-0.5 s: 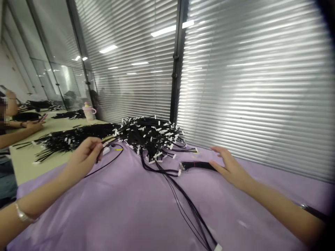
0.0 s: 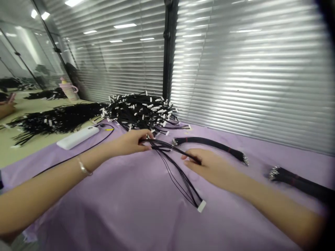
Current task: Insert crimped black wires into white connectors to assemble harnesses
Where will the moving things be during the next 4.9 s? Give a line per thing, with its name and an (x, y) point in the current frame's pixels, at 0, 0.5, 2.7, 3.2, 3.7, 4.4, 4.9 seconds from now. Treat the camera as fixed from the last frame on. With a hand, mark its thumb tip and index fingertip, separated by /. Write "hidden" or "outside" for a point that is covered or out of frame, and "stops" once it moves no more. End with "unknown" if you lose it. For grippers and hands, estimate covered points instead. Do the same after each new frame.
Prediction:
bundle of crimped black wires: (210, 143) (210, 143) (210, 143) (210, 143) (210, 143) (204, 142) (216, 129)
black harness with wide white connector: (173, 165) (155, 160) hidden hidden (189, 158) (172, 183) (178, 169)
black harness with small white connectors: (167, 146) (157, 157) hidden hidden (191, 151) (178, 175) (176, 164)
black harness with small white connectors: (156, 148) (151, 149) hidden hidden (170, 197) (182, 200) (182, 176)
left hand: (152, 150)/(153, 140) (141, 152)/(142, 151) unknown
right hand: (183, 161)/(185, 165) (177, 168)/(177, 166) unknown

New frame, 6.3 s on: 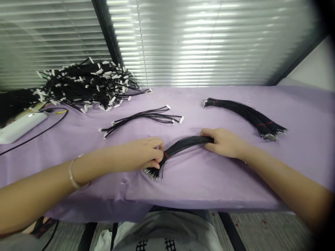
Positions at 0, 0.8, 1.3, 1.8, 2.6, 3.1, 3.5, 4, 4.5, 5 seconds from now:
bundle of crimped black wires: (195, 140) (196, 142) (196, 147) (194, 147) (190, 146) (189, 147) (188, 146) (187, 146) (188, 147) (188, 145)
red rubber band: (165, 155) (165, 158) (164, 165) (155, 159) hidden hidden (131, 174) (125, 180) (124, 191) (127, 176)
left hand: (162, 164)/(156, 165) (164, 155)/(166, 155) (163, 156)/(161, 163) (145, 154)/(147, 162) unknown

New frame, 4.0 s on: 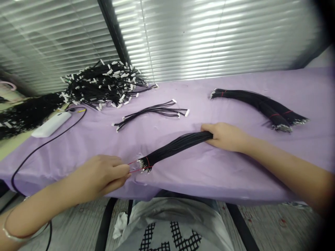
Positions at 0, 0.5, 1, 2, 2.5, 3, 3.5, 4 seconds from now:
bundle of crimped black wires: (194, 139) (194, 140) (194, 137) (196, 131) (202, 127) (210, 124) hidden hidden
red rubber band: (135, 167) (134, 175) (137, 163) (132, 145) (124, 138) (103, 138) (74, 133) hidden
left hand: (126, 175)/(117, 182) (123, 182)/(121, 188) (131, 175)/(129, 178) (126, 141)/(124, 151) (113, 135)/(95, 148) (101, 140)/(106, 138) (70, 136)/(71, 135) unknown
right hand: (207, 139)/(206, 138) (207, 140)/(206, 139) (206, 139)/(204, 138) (207, 138)/(201, 136) (214, 131)/(210, 130) (217, 128)/(217, 128) unknown

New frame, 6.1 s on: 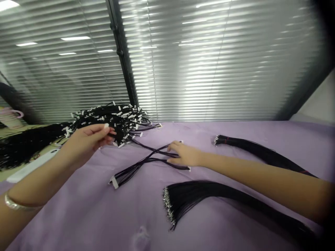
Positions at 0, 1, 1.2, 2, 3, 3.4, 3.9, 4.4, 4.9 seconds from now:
black harness with wide white connector: (154, 151) (224, 161) (237, 155) outside (314, 189) stops
black harness with small white connectors: (144, 160) (186, 144) (188, 147) (185, 149) (187, 153) (194, 159) (201, 166) (207, 169) (210, 170)
left hand: (111, 130)/(113, 129) (163, 153)/(163, 154) (161, 154)/(160, 154) (159, 160)/(160, 160) (160, 161)/(157, 160) (165, 169)/(164, 168) (174, 183)/(174, 180) (175, 187)/(178, 188) (175, 189)/(179, 188)
right hand: (168, 160)/(168, 151) (208, 147)/(203, 141) (221, 169)/(205, 168) (277, 119)/(263, 116) (181, 196)/(180, 194) (175, 196)/(176, 197) (180, 188)/(176, 191) (183, 186)/(186, 193) (184, 187)/(186, 194)

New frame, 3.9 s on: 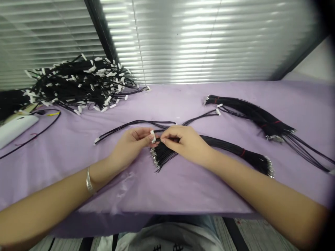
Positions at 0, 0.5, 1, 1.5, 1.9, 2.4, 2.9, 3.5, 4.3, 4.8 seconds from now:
black harness with small white connectors: (187, 122) (191, 124) (194, 124) (194, 124) (194, 124) (195, 124) (197, 125) (196, 124) (194, 125) (193, 125)
left hand: (158, 136)/(159, 135) (159, 140)/(163, 140) (160, 141)/(164, 140) (161, 142)/(164, 140) (161, 141)/(164, 140) (161, 142)/(164, 140) (161, 142)/(163, 140) (159, 140)/(162, 138) (161, 142)/(162, 140) (159, 133)/(159, 129)
right hand: (165, 140)/(161, 143) (168, 139)/(170, 144) (168, 139)/(170, 144) (169, 141)/(171, 147) (169, 140)/(170, 145) (169, 139)/(170, 144) (170, 139)/(172, 145) (166, 138)/(165, 141) (163, 139)/(162, 144) (168, 146)/(167, 148)

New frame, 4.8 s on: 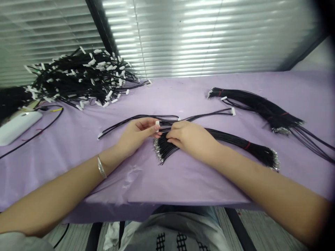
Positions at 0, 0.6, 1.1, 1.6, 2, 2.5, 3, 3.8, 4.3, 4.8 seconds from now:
black harness with small white connectors: (196, 117) (195, 118) (195, 118) (193, 120) (200, 118) (201, 119) (201, 119) stops
left hand: (162, 126)/(162, 123) (161, 127)/(160, 126) (160, 128)/(160, 127) (160, 129)/(161, 128) (162, 132)/(166, 131) (163, 132)/(166, 132) (163, 132)/(165, 131) (163, 132)/(163, 128) (164, 133)/(166, 129) (163, 132)/(167, 130)
right hand: (171, 139)/(170, 142) (168, 135)/(165, 137) (165, 141)/(166, 143) (167, 141)/(169, 144) (170, 134)/(173, 138) (172, 134)/(173, 139) (171, 132)/(172, 138) (172, 135)/(173, 141) stops

